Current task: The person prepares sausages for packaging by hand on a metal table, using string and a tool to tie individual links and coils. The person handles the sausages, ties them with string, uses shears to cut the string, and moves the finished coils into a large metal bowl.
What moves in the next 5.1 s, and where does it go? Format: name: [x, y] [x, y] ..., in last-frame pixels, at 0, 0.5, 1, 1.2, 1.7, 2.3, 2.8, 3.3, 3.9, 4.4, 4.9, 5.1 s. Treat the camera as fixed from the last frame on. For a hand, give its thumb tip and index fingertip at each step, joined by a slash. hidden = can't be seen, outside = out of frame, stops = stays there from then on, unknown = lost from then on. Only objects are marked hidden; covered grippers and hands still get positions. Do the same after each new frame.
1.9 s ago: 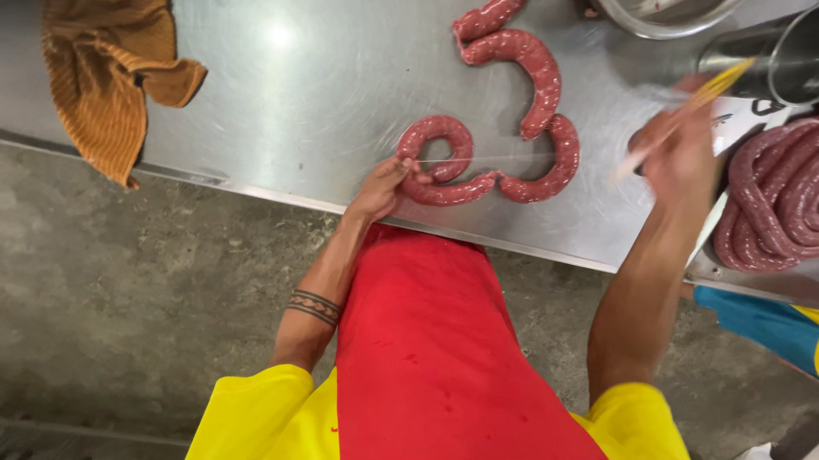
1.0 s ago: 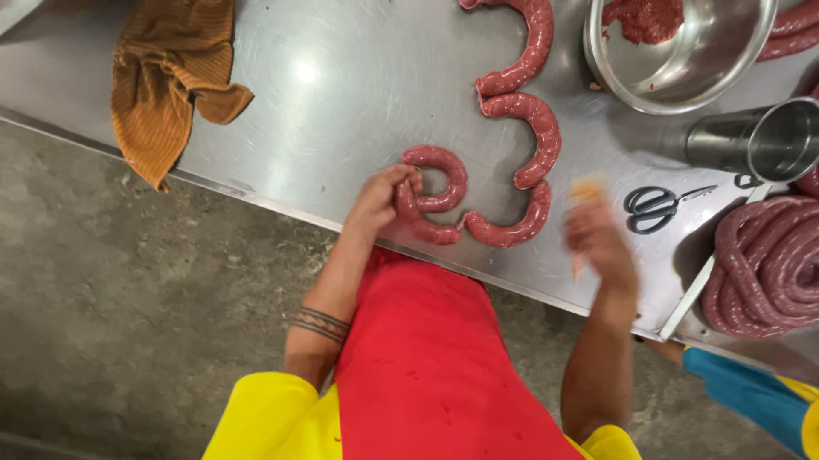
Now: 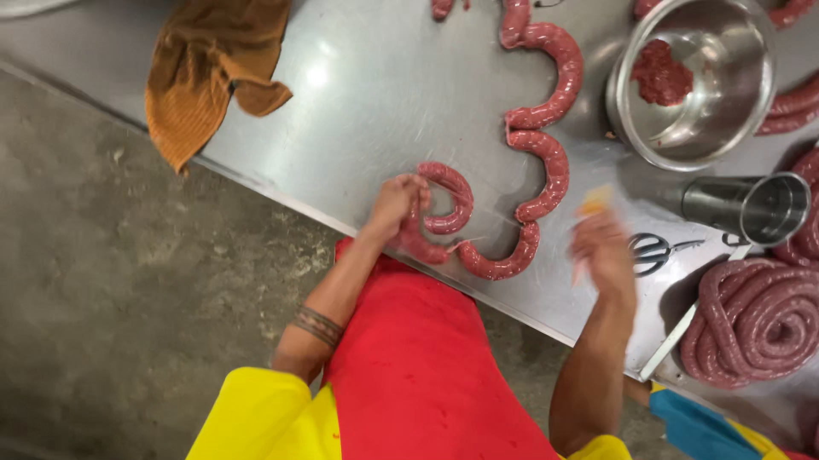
yellow netting needle with string: [589, 230] [432, 176] [519, 245] [501, 154] [695, 259] [540, 240] [509, 225] [642, 276] [496, 210] [590, 248] [551, 232] [531, 260]
chain of sausage links: [473, 236] [475, 233] [459, 227] [455, 209] [463, 184] [469, 189] [442, 185] [437, 191] [433, 179] [428, 176] stops
left hand: [421, 184]/[420, 188] [412, 188]/[414, 180] [400, 221]/[406, 225] [427, 227]/[439, 231] [485, 241]/[474, 229] [493, 226]/[493, 222] [486, 227]/[489, 220] [473, 233]/[470, 239] [465, 222]/[469, 213] [461, 213]/[464, 219] [457, 210]/[462, 216] [458, 207]/[462, 209]
right hand: [595, 230]/[590, 214] [436, 183]/[434, 154] [521, 227]/[522, 223] [498, 160]/[505, 140] [735, 261]/[716, 254] [534, 248]/[543, 237] [509, 229]/[507, 215] [663, 264]/[644, 258] [483, 217]/[480, 204] [594, 246]/[588, 235] [545, 226]/[548, 217] [528, 239]/[530, 231]

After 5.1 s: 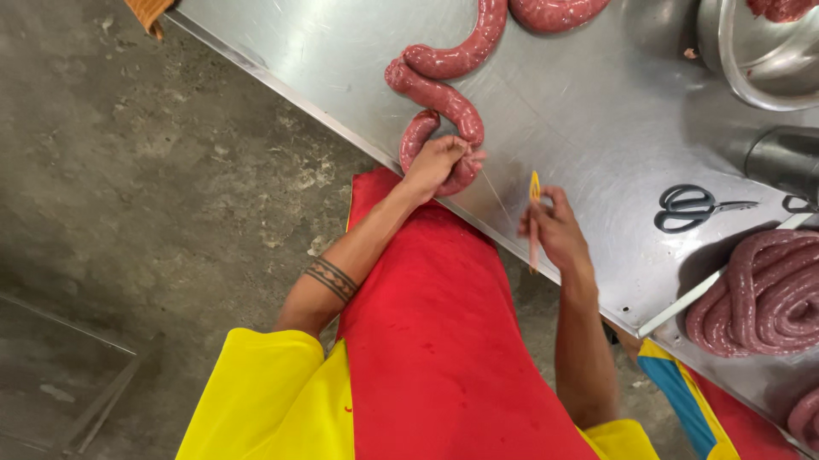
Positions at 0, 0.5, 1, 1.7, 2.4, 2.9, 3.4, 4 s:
yellow netting needle with string: [534, 217] [487, 146] [770, 212] [534, 151] [552, 177] [533, 235] [549, 113] [531, 254]
chain of sausage links: [439, 100] [440, 105] [450, 128] [494, 124] [472, 110] [454, 122] [457, 111] [441, 102]
left hand: [464, 147]/[469, 150] [471, 152]/[471, 160] [476, 182]/[477, 180] [524, 96]/[533, 80] [496, 171]/[491, 177] [504, 171]/[490, 187] [491, 166]/[485, 183] [471, 144]/[471, 163]
right hand: [536, 194]/[539, 185] [485, 152]/[490, 123] [666, 169]/[652, 170] [501, 154]/[543, 141] [547, 163]/[548, 158] [523, 225]/[518, 221] [554, 92]/[545, 83] [530, 239]/[529, 227]

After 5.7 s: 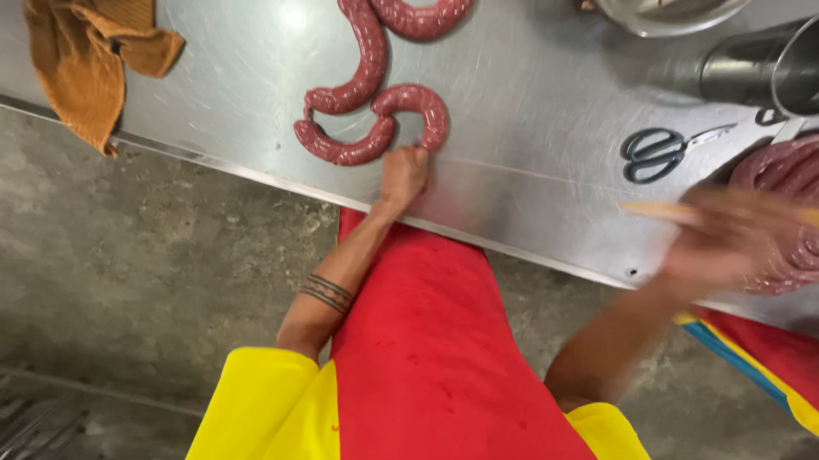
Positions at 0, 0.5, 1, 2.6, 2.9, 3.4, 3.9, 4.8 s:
yellow netting needle with string: [717, 215] [430, 151] [635, 224] [534, 184] [543, 181] stops
blue-handled scissors: [665, 151] [665, 151] [665, 151] [665, 151] [665, 151] [645, 173] [533, 188] [449, 170]
chain of sausage links: [380, 121] [382, 119] [387, 133] [425, 85] [430, 96] [397, 99] [400, 103] [359, 99]
left hand: [425, 157]/[427, 156] [434, 155]/[432, 139] [451, 169]/[443, 178] outside [464, 119]/[456, 91] [453, 114]/[450, 119] [470, 115]/[458, 113] [362, 21]/[373, 21]
right hand: [766, 208]/[734, 222] [439, 156]/[422, 125] [756, 239]/[752, 235] [545, 197]/[556, 186] [688, 160]/[697, 180] [623, 182]/[666, 187] [533, 184]/[520, 190] [462, 193]/[452, 199]

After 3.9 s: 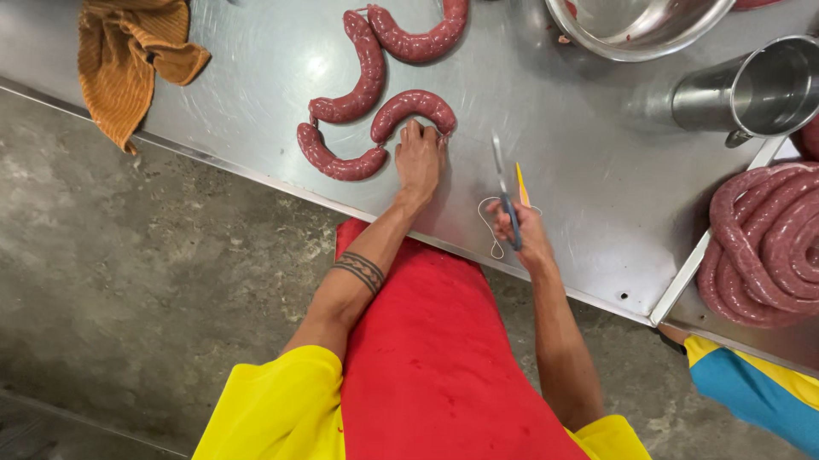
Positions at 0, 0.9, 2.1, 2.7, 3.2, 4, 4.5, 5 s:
blue-handled scissors: [507, 204] [422, 185] [448, 63] [433, 42] [403, 49] [331, 131] [373, 137] [436, 89]
chain of sausage links: [379, 128] [337, 121] [367, 128] [318, 116] [317, 163] [307, 161] [303, 153] [408, 118]
left hand: [445, 139]/[434, 137] [338, 55]/[349, 56] outside [188, 70]/[190, 61] [326, 111]/[313, 91] [319, 117]/[318, 101] [360, 155]/[333, 100] [269, 118]/[250, 76]
right hand: [508, 202]/[498, 208] [435, 205]/[429, 215] [412, 77]/[436, 89] [421, 74]/[442, 66] [401, 80]/[423, 64] [348, 151]/[363, 161] [372, 163]/[380, 129] [442, 121]/[449, 102]

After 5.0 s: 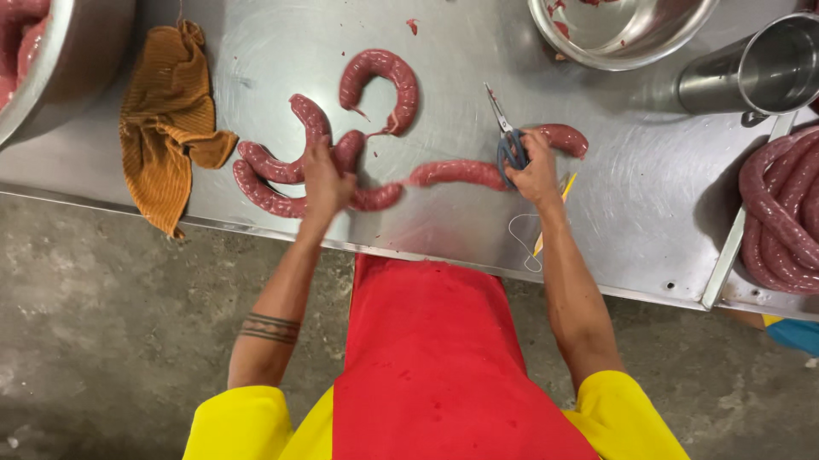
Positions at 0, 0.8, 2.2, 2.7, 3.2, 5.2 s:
yellow netting needle with string: [554, 215] [554, 215] [554, 215] [554, 215] [554, 215] [537, 190]
blue-handled scissors: [508, 138] [464, 248] [648, 127] stops
chain of sausage links: [493, 169] [480, 144] [480, 144] [465, 122] [425, 152] hidden
pair of sausage links: [282, 166] [282, 166] [268, 145] [304, 157] [357, 161] hidden
pair of sausage links: hidden [376, 147] [346, 138] [365, 125] [377, 93] hidden
left hand: [352, 169]/[336, 133] [408, 221]/[405, 205] [228, 144]/[209, 119] [356, 142]/[346, 107] [401, 119]/[399, 107] unknown
right hand: [506, 162]/[513, 146] [487, 264]/[472, 278] [492, 167]/[501, 176] [432, 143]/[460, 116] [399, 159]/[408, 127] [557, 158]/[579, 165]

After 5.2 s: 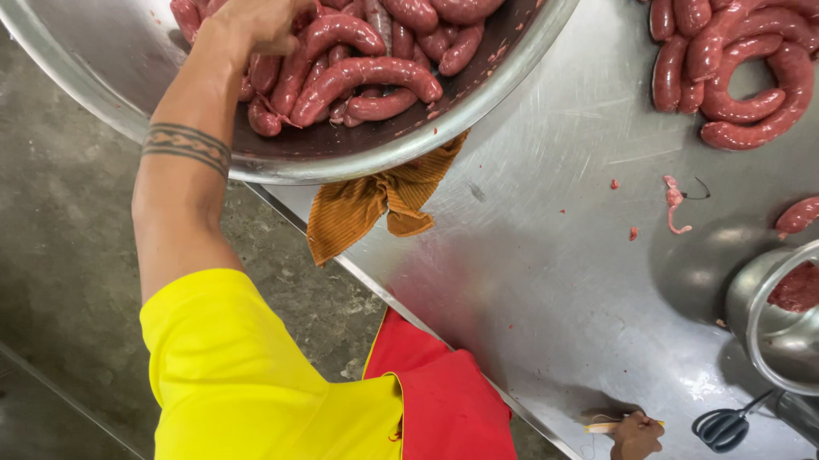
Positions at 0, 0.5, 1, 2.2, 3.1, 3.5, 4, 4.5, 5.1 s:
yellow netting needle with string: [621, 425] [627, 429] [621, 427] [612, 419] outside [634, 445] [658, 419] stops
tied sausage links: hidden hidden hidden hidden [361, 101] [369, 85] [349, 109] [334, 91] [326, 92]
right hand: [641, 401]/[652, 413] [653, 405]/[659, 419] [649, 405]/[655, 417] [620, 400]/[626, 405] [628, 390]/[646, 395] [650, 373]/[665, 385] [525, 243]/[533, 232] [502, 236]/[512, 237] [502, 235]/[511, 236]

